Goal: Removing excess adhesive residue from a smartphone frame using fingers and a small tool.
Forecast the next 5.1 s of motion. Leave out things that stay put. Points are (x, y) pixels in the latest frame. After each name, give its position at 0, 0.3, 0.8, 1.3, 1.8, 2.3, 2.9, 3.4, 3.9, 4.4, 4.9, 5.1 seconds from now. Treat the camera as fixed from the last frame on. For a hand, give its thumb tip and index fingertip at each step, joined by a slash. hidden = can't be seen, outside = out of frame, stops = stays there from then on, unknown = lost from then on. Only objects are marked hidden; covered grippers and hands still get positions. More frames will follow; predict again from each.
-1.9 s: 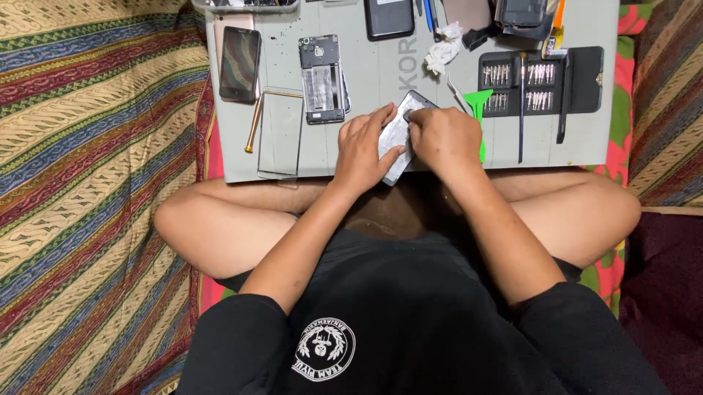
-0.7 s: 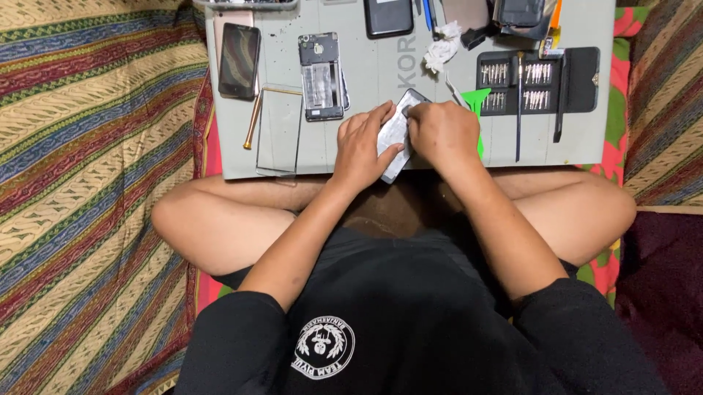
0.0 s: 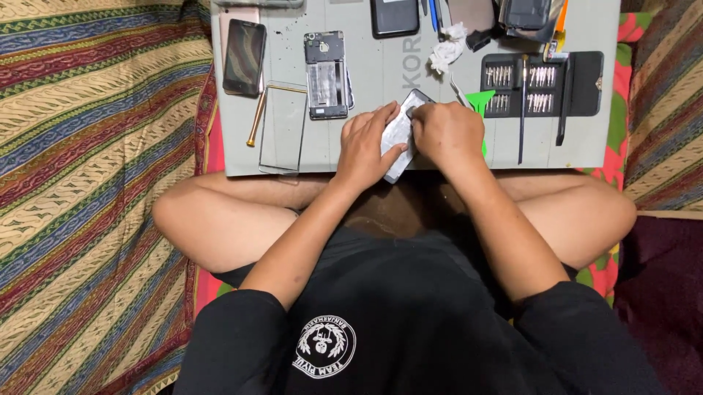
small flat metal scraper: (412, 114) (411, 114) (428, 116) (429, 129) (433, 122) (437, 118) (432, 121) (433, 122) (440, 117) (428, 130) (422, 124) (422, 123)
left hand: (403, 147)/(394, 105) (403, 146)/(394, 105) (406, 145)/(395, 106) (409, 118)/(412, 115) (406, 91)/(381, 99) outside outside outside (421, 166)/(406, 116) (415, 170)/(398, 126) stops
right hand: (424, 122)/(417, 120) (423, 121)/(416, 118) (421, 120)/(423, 97) (420, 130)/(420, 121) (423, 126)/(424, 115) (428, 121)/(431, 105) (423, 122)/(426, 113) (425, 124)/(427, 113) (441, 126)/(441, 107) (429, 140)/(427, 133) (427, 133)/(425, 131) (430, 132)/(426, 129)

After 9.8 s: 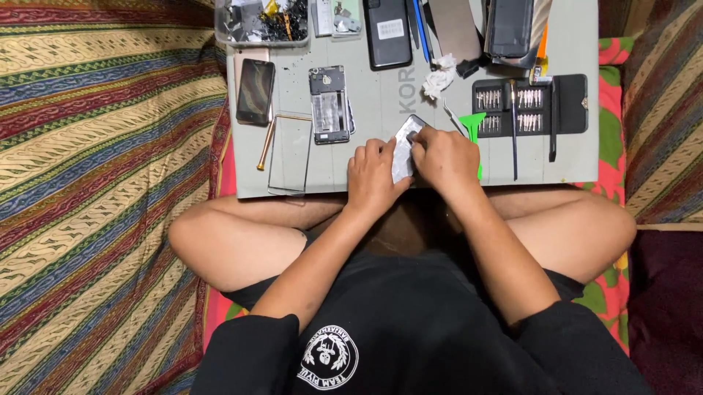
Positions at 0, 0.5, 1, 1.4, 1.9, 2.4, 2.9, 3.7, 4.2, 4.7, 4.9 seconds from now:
right hand: (421, 146)/(420, 144) (421, 142)/(422, 139) (421, 143)/(422, 139) (420, 140)/(422, 137) (422, 139)/(422, 138) (425, 138)/(426, 138) (428, 136)/(427, 137) (429, 134)/(427, 134) (430, 134)/(425, 135) (429, 139)/(426, 138) (428, 143)/(424, 142)

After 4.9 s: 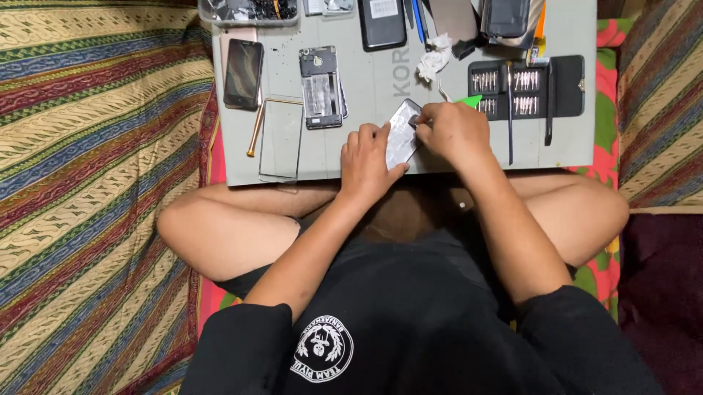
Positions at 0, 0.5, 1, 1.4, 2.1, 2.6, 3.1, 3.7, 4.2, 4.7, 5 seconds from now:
small flat metal scraper: (418, 122) (448, 122) (461, 125) (456, 121) (424, 115) stops
left hand: (402, 168)/(385, 126) (407, 167)/(389, 121) (424, 150)/(413, 105) (422, 150)/(407, 122) (420, 149)/(401, 128) stops
right hand: (427, 128)/(423, 127) (445, 131)/(448, 106) (457, 133)/(461, 114) (455, 132)/(460, 124) (423, 123)/(418, 102) (424, 125)/(418, 106) (424, 126)/(418, 108) stops

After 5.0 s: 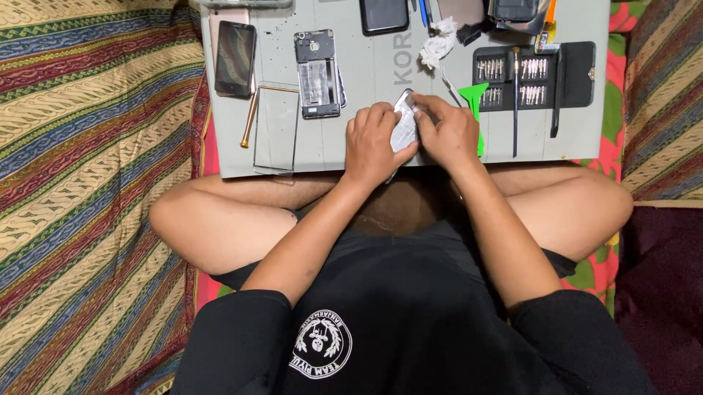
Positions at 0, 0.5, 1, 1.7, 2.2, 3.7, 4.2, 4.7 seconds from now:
left hand: (417, 142)/(398, 118) (415, 142)/(399, 119) (416, 142)/(398, 120) (415, 140)/(397, 119) (415, 140)/(398, 119) (415, 139)/(397, 119) (416, 137)/(396, 119) (412, 139)/(397, 91)

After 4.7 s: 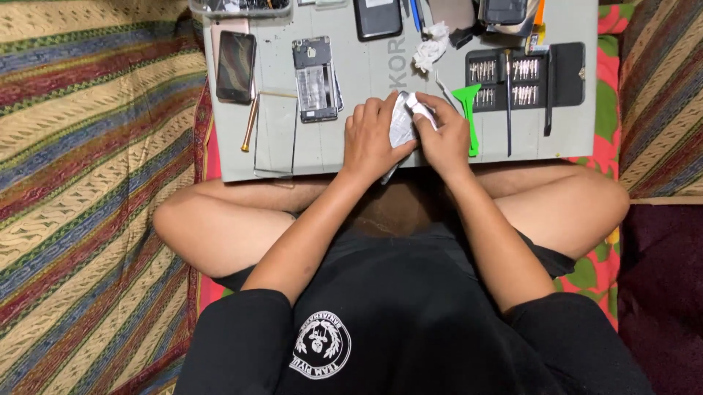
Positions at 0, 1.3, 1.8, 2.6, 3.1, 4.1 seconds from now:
small flat metal scraper: (422, 112) (413, 124) (396, 122) (391, 108) stops
left hand: (410, 142)/(394, 95) (414, 177)/(395, 135) (395, 160)/(380, 116) stops
right hand: (421, 120)/(418, 97) (416, 133)/(408, 116) (402, 132)/(396, 122) (399, 113)/(393, 109) (397, 112)/(393, 109) (397, 116)/(394, 114)

